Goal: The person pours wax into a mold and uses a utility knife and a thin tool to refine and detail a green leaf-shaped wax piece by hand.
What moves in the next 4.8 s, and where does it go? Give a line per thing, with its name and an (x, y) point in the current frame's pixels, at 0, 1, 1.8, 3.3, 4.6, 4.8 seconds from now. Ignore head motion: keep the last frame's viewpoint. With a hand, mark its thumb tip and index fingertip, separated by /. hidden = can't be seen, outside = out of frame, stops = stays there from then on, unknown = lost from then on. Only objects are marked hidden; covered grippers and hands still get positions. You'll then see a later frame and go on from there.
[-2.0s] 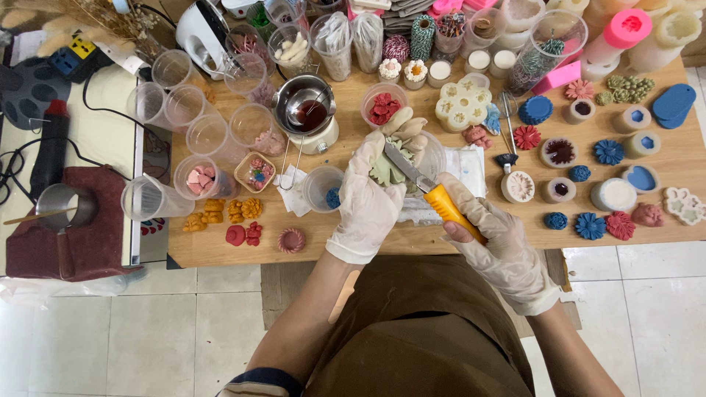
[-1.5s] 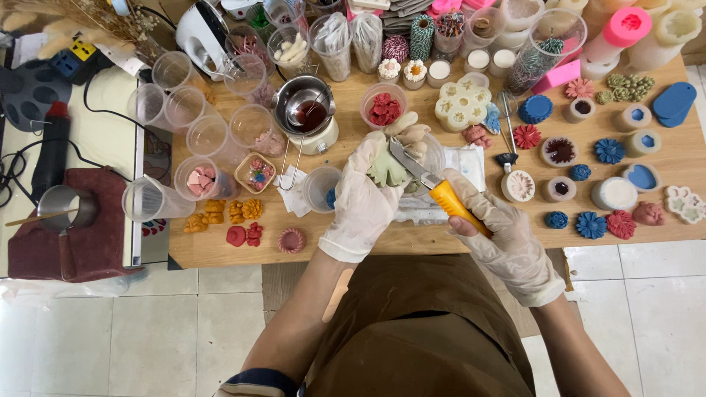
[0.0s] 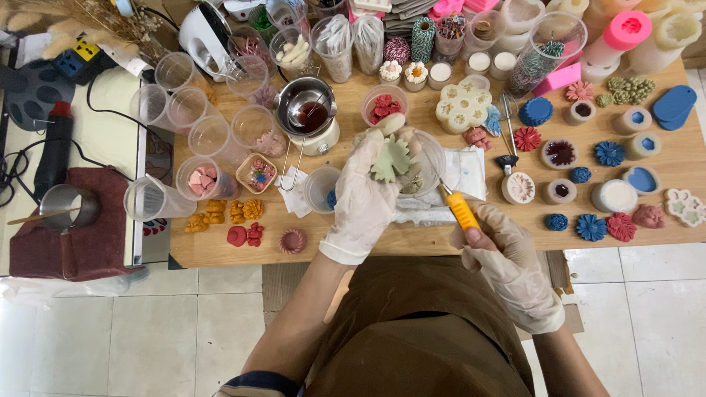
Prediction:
yellow utility knife: (458, 206) (424, 207) (430, 199) (434, 199) (423, 206) (428, 201)
left hand: (365, 139)/(391, 120) (359, 134)/(388, 108) (363, 140)/(389, 124) (363, 135)/(396, 120) (359, 136)/(378, 108) (362, 138)/(383, 110)
right hand: (466, 232)/(454, 206) (426, 235)/(432, 197) (437, 223)/(445, 188) (437, 223)/(442, 194) (423, 232)/(432, 195) (430, 225)/(439, 190)

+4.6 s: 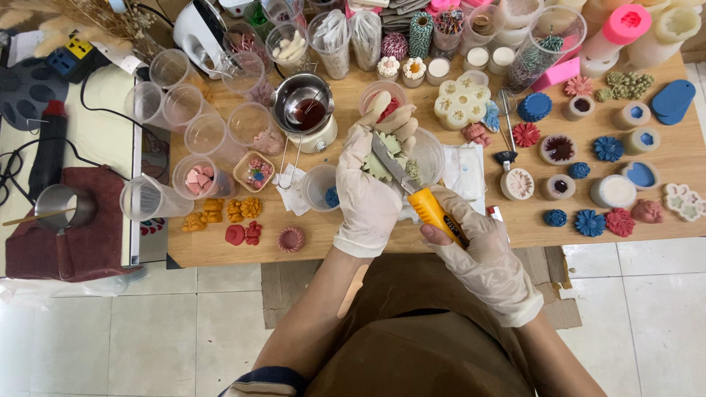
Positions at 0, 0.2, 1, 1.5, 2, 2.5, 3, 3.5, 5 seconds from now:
yellow utility knife: (424, 203) (429, 198) (436, 198) (436, 199) (439, 197) (461, 206) (455, 206) (433, 210) (436, 205)
left hand: (359, 133)/(378, 104) (362, 134)/(384, 106) (367, 133)/(391, 110) (371, 133)/(396, 113) (369, 134)/(394, 114) (357, 130)/(379, 110) (374, 134)/(377, 103) (356, 125)/(390, 108) (359, 128)/(386, 112)
right hand: (424, 230)/(432, 192) (431, 222)/(439, 187) (437, 222)/(442, 187) (440, 223)/(441, 192) (441, 222)/(445, 191) (476, 221)/(469, 218) (457, 234)/(446, 209) (432, 237)/(441, 199) (436, 229)/(442, 197)

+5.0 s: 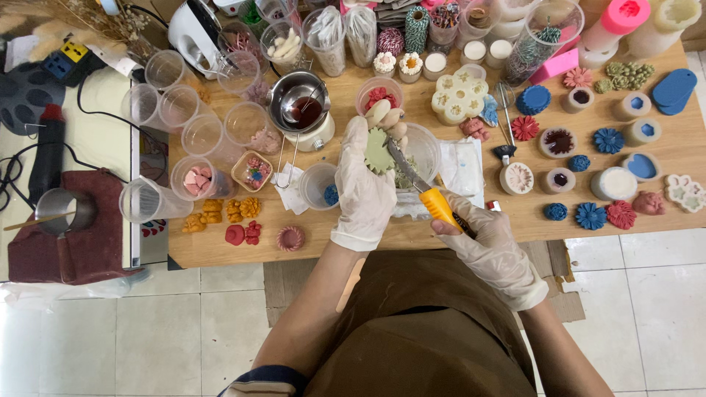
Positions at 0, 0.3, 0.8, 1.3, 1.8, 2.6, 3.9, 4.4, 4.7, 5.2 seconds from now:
yellow utility knife: (434, 202) (439, 202) (429, 207) (429, 208) (431, 207) (431, 207) (463, 209) (464, 211) (469, 208) (446, 204)
left hand: (353, 127)/(381, 109) (354, 127)/(380, 109) (354, 125)/(378, 107) (357, 124)/(380, 107) (357, 126)/(380, 109) (357, 126)/(380, 109) (362, 120)/(384, 103) (356, 120)/(389, 105) (354, 124)/(392, 113) (328, 118)/(375, 103)
right hand: (433, 226)/(439, 193) (438, 226)/(444, 196) (431, 233)/(433, 202) (434, 233)/(436, 203) (433, 231)/(437, 202) (435, 232)/(434, 208) (474, 225)/(461, 219) (470, 228)/(452, 218) (474, 226)/(459, 219) (452, 229)/(441, 208)

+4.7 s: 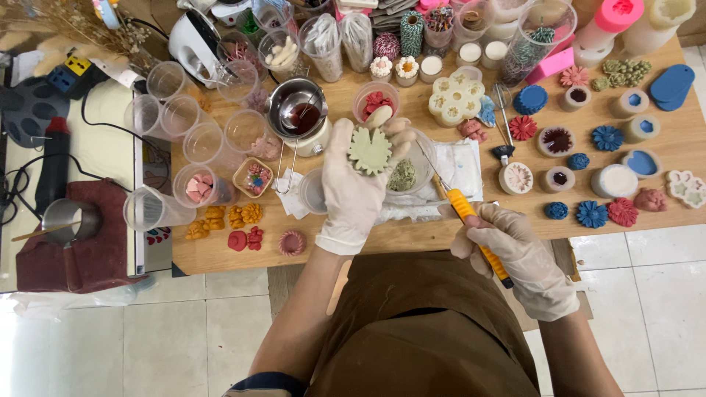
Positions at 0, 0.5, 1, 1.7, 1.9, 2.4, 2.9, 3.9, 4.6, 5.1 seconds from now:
yellow utility knife: (462, 207) (439, 204) (413, 202) (421, 199) (419, 203) (414, 204) (415, 204) (414, 202) (423, 201) (455, 204)
left hand: (346, 126)/(383, 115) (320, 122)/(366, 106) (352, 131)/(369, 100) (354, 131)/(374, 103) (357, 131)/(374, 101) (354, 133)/(366, 97) (358, 135)/(371, 100) (358, 134)/(374, 105) (357, 132)/(378, 108) (346, 121)/(379, 102)
right hand: (467, 225)/(454, 218) (445, 228)/(435, 208) (415, 223)/(415, 208) (424, 223)/(422, 206) (426, 224)/(419, 213) (419, 229)/(413, 211) (420, 226)/(415, 215) (418, 224)/(412, 206) (427, 222)/(422, 217) (466, 212)/(457, 219)

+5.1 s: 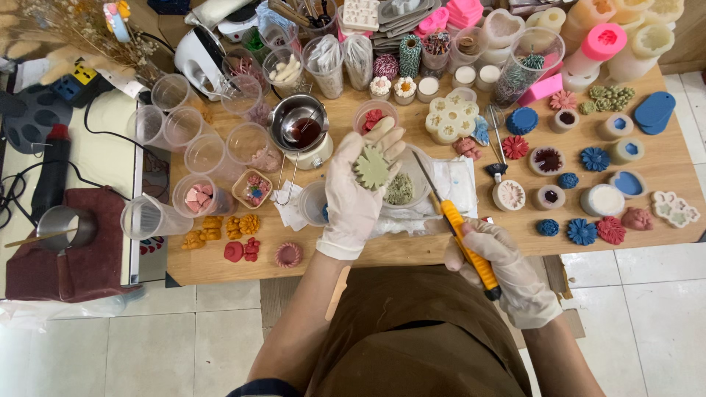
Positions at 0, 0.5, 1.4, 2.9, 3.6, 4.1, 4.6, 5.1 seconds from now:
green leaf-shaped wax piece: (372, 168) (371, 167) (316, 174) (420, 108) hidden hidden (401, 193) (406, 196)
yellow utility knife: (455, 222) (461, 224) (461, 93) (473, 130) (545, 138) (523, 154) (493, 180) (483, 179)
clear plastic cup with green wax shavings: (405, 179) (405, 179) (400, 134) (416, 129) stops
left hand: (354, 140)/(385, 124) (342, 134)/(386, 121) (277, 149)/(322, 128) (432, 84)/(439, 83) (440, 121)/(436, 121) (420, 173)/(416, 149) (415, 211)/(402, 168) (408, 205)/(415, 188)
right hand: (465, 230)/(456, 236) (476, 236)/(456, 238) (447, 120)/(453, 103) (478, 159)/(473, 129) (530, 175)/(544, 140) (508, 178)/(510, 177) (478, 209)/(506, 174) (489, 219)/(490, 179)

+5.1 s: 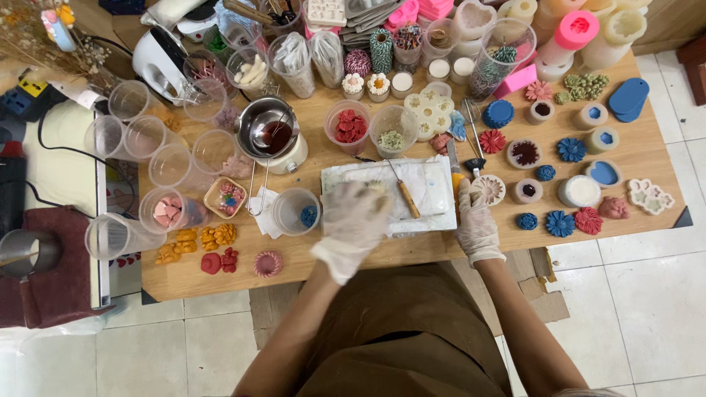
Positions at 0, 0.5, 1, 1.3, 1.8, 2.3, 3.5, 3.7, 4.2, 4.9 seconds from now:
green leaf-shaped wax piece: (378, 203) (364, 197) stops
yellow utility knife: (457, 180) (451, 193) (451, 193) (451, 193) (451, 193) (451, 193) hidden hidden hidden hidden
thin needle tool with wooden handle: (404, 190) (375, 190) (329, 190) (308, 195) (233, 174) (236, 185) (273, 194) stops
red and white lighter: (469, 227) (467, 226) (486, 197) (400, 190) (368, 136) (395, 154) (384, 159) (379, 164) (371, 168) (372, 168)
left hand: (380, 213)/(387, 196) (409, 190)/(402, 196) (336, 200)/(332, 183) (304, 208)/(291, 178) (229, 189)/(184, 151) (231, 200)/(193, 166) (264, 209)/(237, 180) stops
right hand: (466, 215)/(466, 176) (474, 237)/(485, 222) (479, 216)/(477, 195) (412, 196)/(380, 185) (378, 112)/(355, 123) (389, 139)/(364, 158) (390, 138)/(367, 162) (383, 141)/(362, 171) (375, 147)/(354, 179) (376, 145)/(354, 175)

